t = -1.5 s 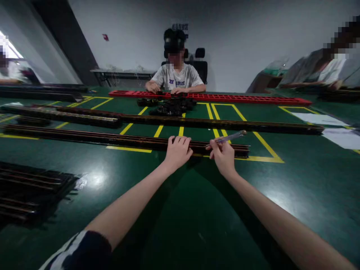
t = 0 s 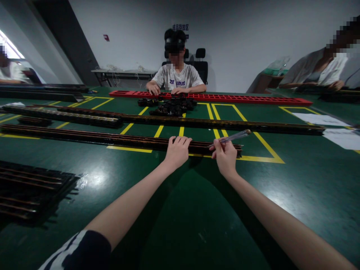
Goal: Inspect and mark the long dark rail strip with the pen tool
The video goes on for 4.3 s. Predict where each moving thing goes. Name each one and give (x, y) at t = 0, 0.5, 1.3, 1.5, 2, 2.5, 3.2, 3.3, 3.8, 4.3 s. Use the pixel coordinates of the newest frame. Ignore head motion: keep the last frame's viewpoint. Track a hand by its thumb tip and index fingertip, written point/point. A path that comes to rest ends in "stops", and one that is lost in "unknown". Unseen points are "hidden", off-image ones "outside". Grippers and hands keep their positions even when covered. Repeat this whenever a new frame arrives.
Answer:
left hand: (186, 146)/(192, 140) (186, 146)/(192, 140) (192, 148)/(192, 139) (194, 149)/(192, 140) (194, 148)/(191, 141) (194, 148)/(190, 141) (194, 147)/(191, 141) (193, 147)/(190, 141) (192, 147)/(190, 142) (189, 146)/(191, 141)

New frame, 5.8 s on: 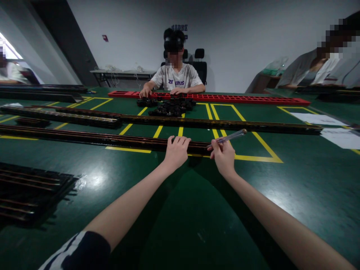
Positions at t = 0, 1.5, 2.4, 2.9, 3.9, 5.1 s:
left hand: (185, 146)/(191, 141) (190, 146)/(190, 141) (188, 146)/(191, 141) (188, 146)/(191, 141) (184, 146)/(191, 141) (193, 148)/(190, 141)

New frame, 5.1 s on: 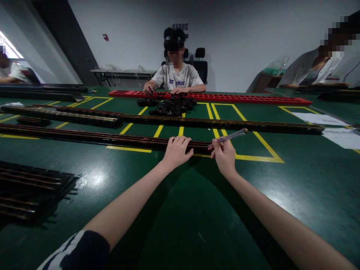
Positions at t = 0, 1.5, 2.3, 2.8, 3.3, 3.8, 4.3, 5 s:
long dark rail strip with copper lines: (103, 139) (102, 139) (102, 139) (101, 138) (101, 138) (100, 139) (98, 138) (95, 138)

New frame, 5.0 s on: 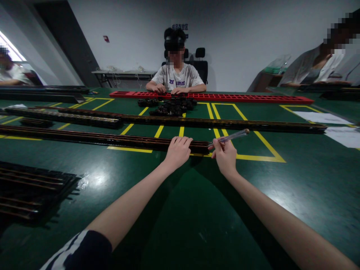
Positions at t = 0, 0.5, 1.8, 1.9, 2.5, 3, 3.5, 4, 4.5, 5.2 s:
translucent pen tool: (229, 138) (230, 137) (231, 138) (232, 138) (235, 138) (224, 147) (211, 152) stops
right hand: (213, 138)/(214, 143) (214, 138)/(214, 142) (215, 137)/(216, 143) (216, 137)/(216, 142) (221, 137)/(221, 142) (214, 139)/(211, 138) (200, 148)/(206, 148) (202, 149)/(206, 147) (214, 147)/(208, 147) (205, 148)/(207, 148)

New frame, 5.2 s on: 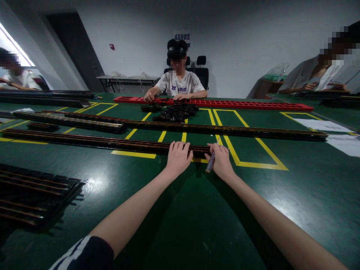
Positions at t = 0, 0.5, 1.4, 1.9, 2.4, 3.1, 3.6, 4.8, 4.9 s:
long dark rail strip with copper lines: (105, 143) (106, 143) (120, 144) (120, 145) (122, 145) (127, 145) (135, 147) (146, 148) (146, 148)
right hand: (208, 154)/(209, 155) (209, 155)/(211, 154) (211, 156)/(213, 153) (211, 155)/(212, 154) (213, 155)/(211, 153) (210, 155)/(210, 154) (216, 158)/(212, 154) stops

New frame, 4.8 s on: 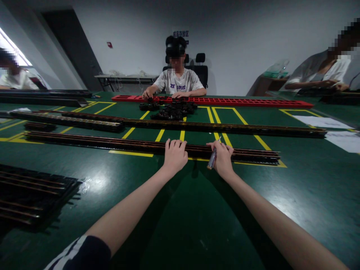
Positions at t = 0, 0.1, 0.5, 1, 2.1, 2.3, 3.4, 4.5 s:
long dark rail strip with copper lines: (143, 146) (143, 146) (144, 146) (153, 147) (164, 149) (164, 149) (173, 150) (182, 150)
right hand: (214, 156)/(212, 153) (212, 156)/(211, 153) (208, 154)/(207, 153) (212, 155)/(210, 154) (211, 156)/(209, 153) (207, 155)/(208, 154) stops

